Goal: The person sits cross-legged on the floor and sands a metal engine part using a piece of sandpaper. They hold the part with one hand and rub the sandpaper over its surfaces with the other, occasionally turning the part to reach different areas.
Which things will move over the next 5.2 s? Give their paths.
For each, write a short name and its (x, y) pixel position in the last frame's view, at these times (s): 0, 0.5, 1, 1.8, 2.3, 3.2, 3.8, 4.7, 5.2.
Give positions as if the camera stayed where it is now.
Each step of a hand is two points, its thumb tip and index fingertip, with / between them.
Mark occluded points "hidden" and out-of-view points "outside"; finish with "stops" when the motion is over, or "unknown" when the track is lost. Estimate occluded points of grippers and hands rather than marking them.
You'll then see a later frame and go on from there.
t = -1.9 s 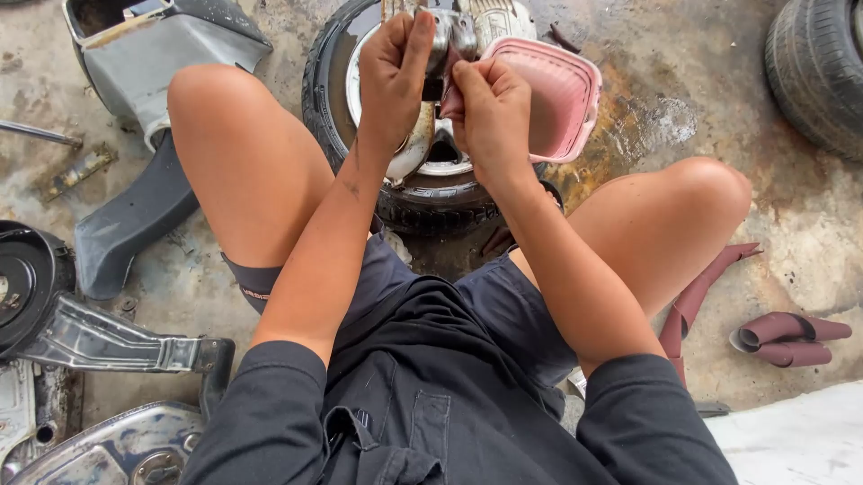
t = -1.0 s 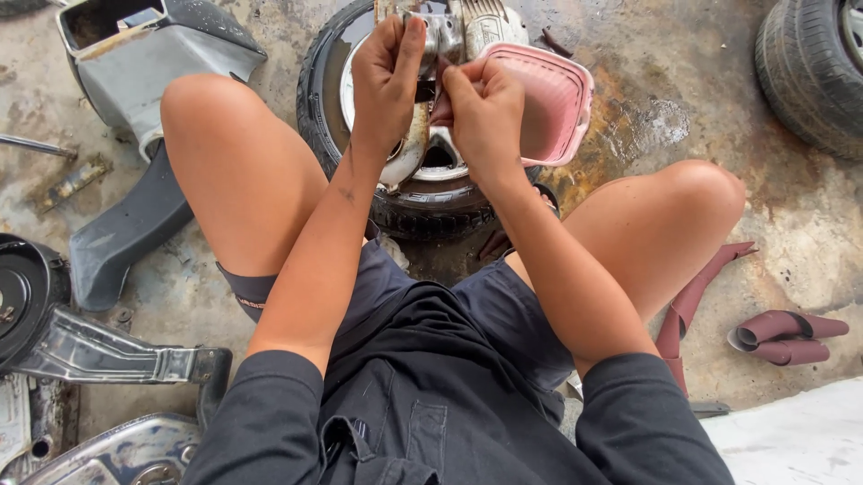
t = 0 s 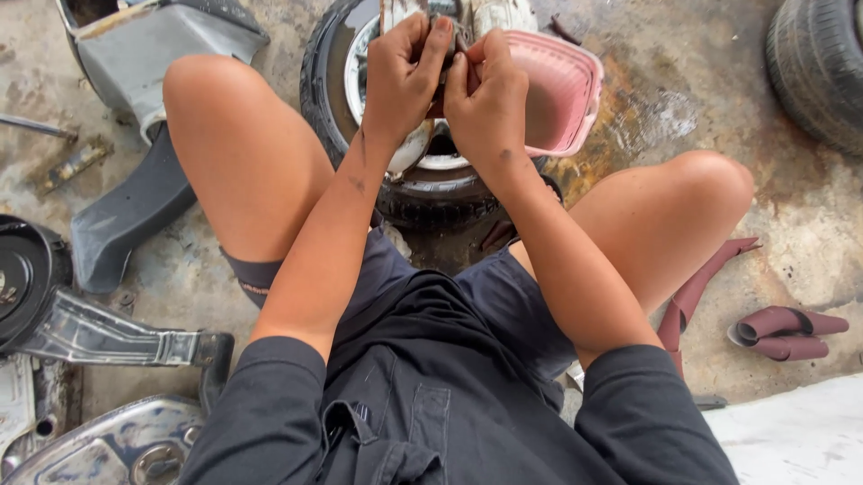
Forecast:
folded maroon sandpaper piece: (467, 74) (473, 48) (457, 70) (461, 74) (464, 73) (456, 78) (506, 36) (477, 20) (475, 15)
right hand: (462, 54)/(473, 76) (471, 31)/(482, 53) (458, 44)/(467, 60) (455, 60)/(468, 66) (463, 41)/(469, 37) (456, 61)/(462, 72) outside/(514, 3) (467, 44)/(471, 30) (463, 37)/(468, 37)

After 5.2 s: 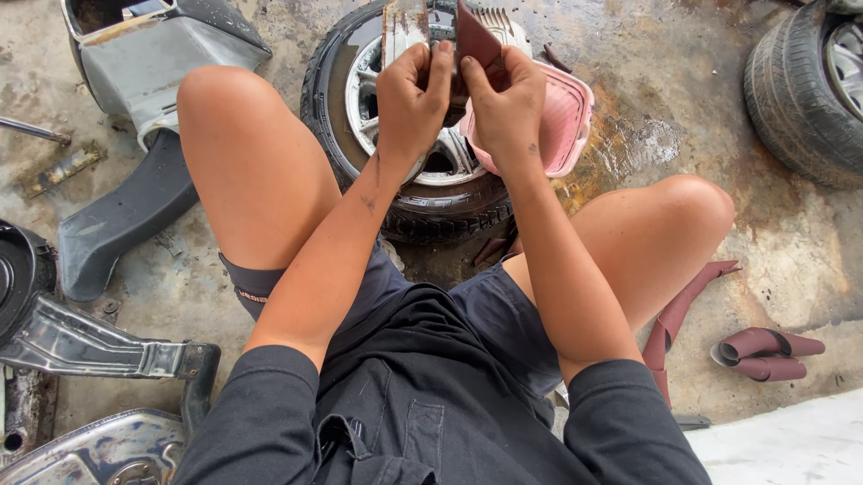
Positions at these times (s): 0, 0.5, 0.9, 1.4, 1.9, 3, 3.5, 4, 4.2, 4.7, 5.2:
small finned metal engine part: (454, 84) (452, 88) (451, 93) (451, 102) (459, 93) (456, 90) (460, 92) (456, 101) (456, 93) (454, 92) (448, 93)
folded maroon sandpaper piece: (476, 40) (471, 54) (469, 61) (467, 61) (478, 46) (478, 54) (489, 46) (477, 49) (476, 51) (477, 48) (468, 52)
left hand: (449, 46)/(429, 92) (448, 48)/(431, 94) (450, 57)/(433, 98) (449, 62)/(429, 103) (449, 46)/(437, 98) (450, 42)/(433, 94) (452, 46)/(437, 101) (441, 53)/(434, 110) (441, 40)/(435, 100) (445, 44)/(434, 102) (430, 38)/(427, 97)
right hand: (465, 61)/(469, 61) (464, 68)/(477, 92) (462, 75)/(468, 95) (460, 74)/(469, 93) (469, 59)/(478, 75) (470, 68)/(483, 98) (481, 55)/(485, 84) (472, 60)/(478, 86) (468, 62)/(478, 91) (471, 53)/(483, 87) (463, 61)/(473, 89)

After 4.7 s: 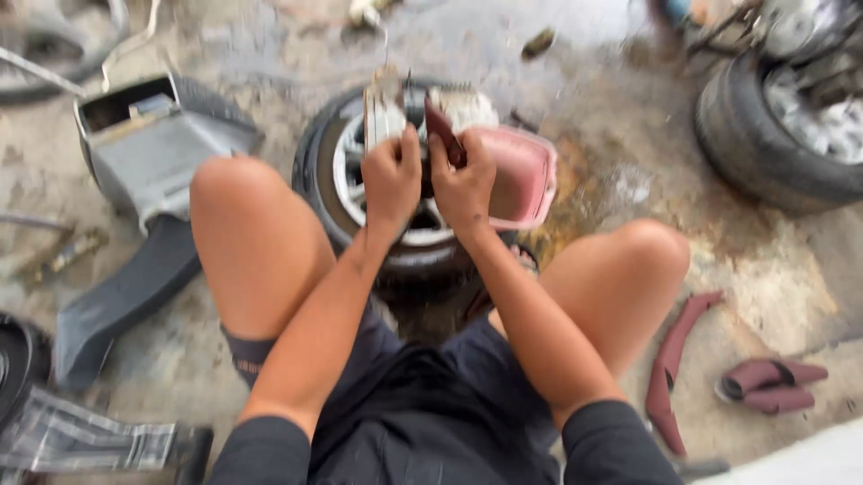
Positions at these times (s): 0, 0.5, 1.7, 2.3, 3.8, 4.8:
small finned metal engine part: (423, 166) (418, 167) (417, 155) (412, 153) (428, 148) (429, 156)
folded maroon sandpaper piece: (441, 127) (434, 130) (460, 112) (447, 109) (444, 120) (442, 139)
left hand: (412, 127)/(407, 174) (398, 124)/(400, 171) (389, 117)/(387, 172) (389, 118)/(390, 161) (434, 143)/(423, 166) (424, 139)/(412, 165)
right hand: (436, 131)/(450, 158) (430, 138)/(442, 160) (457, 118)/(457, 124) (440, 129)/(450, 125) (445, 122)/(444, 150) (436, 137)/(443, 163)

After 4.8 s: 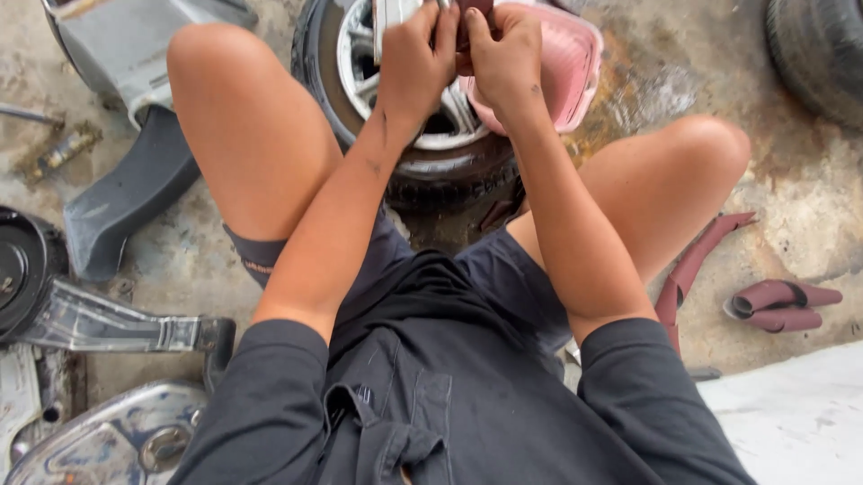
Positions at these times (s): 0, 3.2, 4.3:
small finned metal engine part: (458, 32) (460, 52) (463, 35)
folded maroon sandpaper piece: (475, 11) (452, 32) outside
left hand: (453, 8)/(436, 45) (487, 33)/(465, 29) outside/(437, 6)
right hand: (467, 8)/(474, 44) (477, 3)/(521, 45) outside

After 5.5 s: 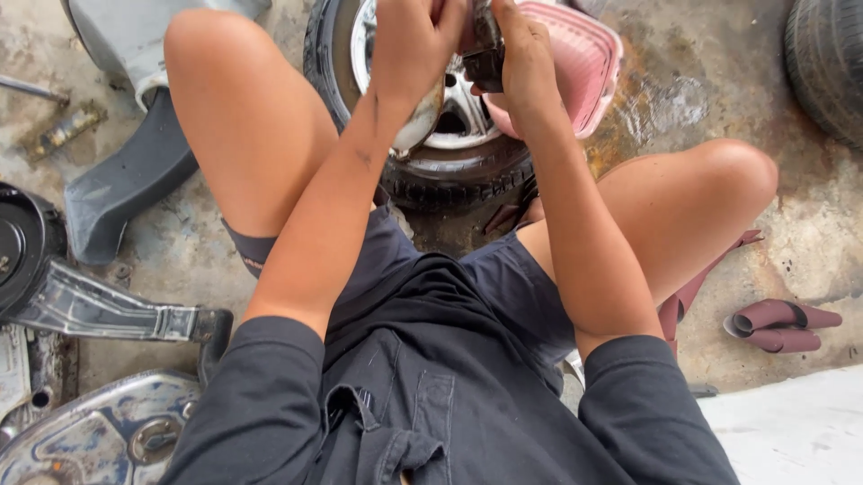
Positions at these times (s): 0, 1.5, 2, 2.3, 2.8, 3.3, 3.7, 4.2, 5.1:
small finned metal engine part: (483, 47) (482, 47) (482, 41) (489, 40) (488, 43) (485, 49) (492, 49) (496, 45) (508, 36)
folded maroon sandpaper piece: (456, 13) outside outside (472, 0) (471, 4) (469, 5) (475, 8) (477, 11) (480, 33)
left hand: outside/(462, 29) outside/(467, 27) outside/(459, 32) outside/(462, 38) (484, 7)/(462, 47) (478, 5)/(458, 41) (490, 14)/(467, 48) (489, 9)/(469, 42) (491, 23)/(462, 56)
right hand: outside/(473, 36) outside/(480, 56) outside outside/(482, 2) outside/(487, 32) outside/(497, 60) outside/(477, 31) outside/(499, 49) outside/(502, 12)

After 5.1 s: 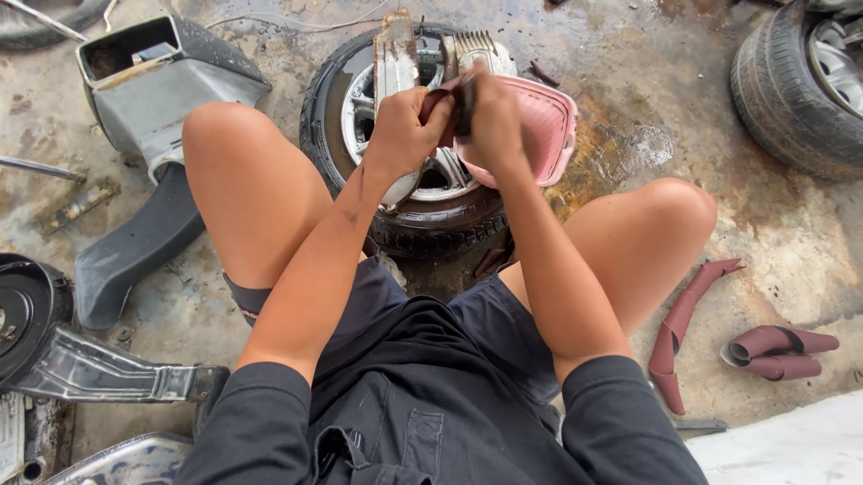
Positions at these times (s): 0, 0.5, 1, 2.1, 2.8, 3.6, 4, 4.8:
folded maroon sandpaper piece: (441, 106) (421, 76) (428, 77) (436, 87) (440, 80) (418, 74) (434, 94) (435, 94)
left hand: (449, 98)/(427, 125) (425, 68)/(442, 81) (441, 80)/(434, 82) (444, 82)/(438, 89) (447, 84)/(444, 81) (426, 64)/(426, 58) (442, 103)/(444, 78) (445, 100)/(440, 81)
right hand: (482, 64)/(458, 89) (500, 55)/(446, 65) (498, 59)/(469, 69) (476, 68)/(440, 91) (482, 70)/(448, 85) (483, 73)/(441, 85) (481, 68)/(449, 80) (475, 74)/(445, 92)

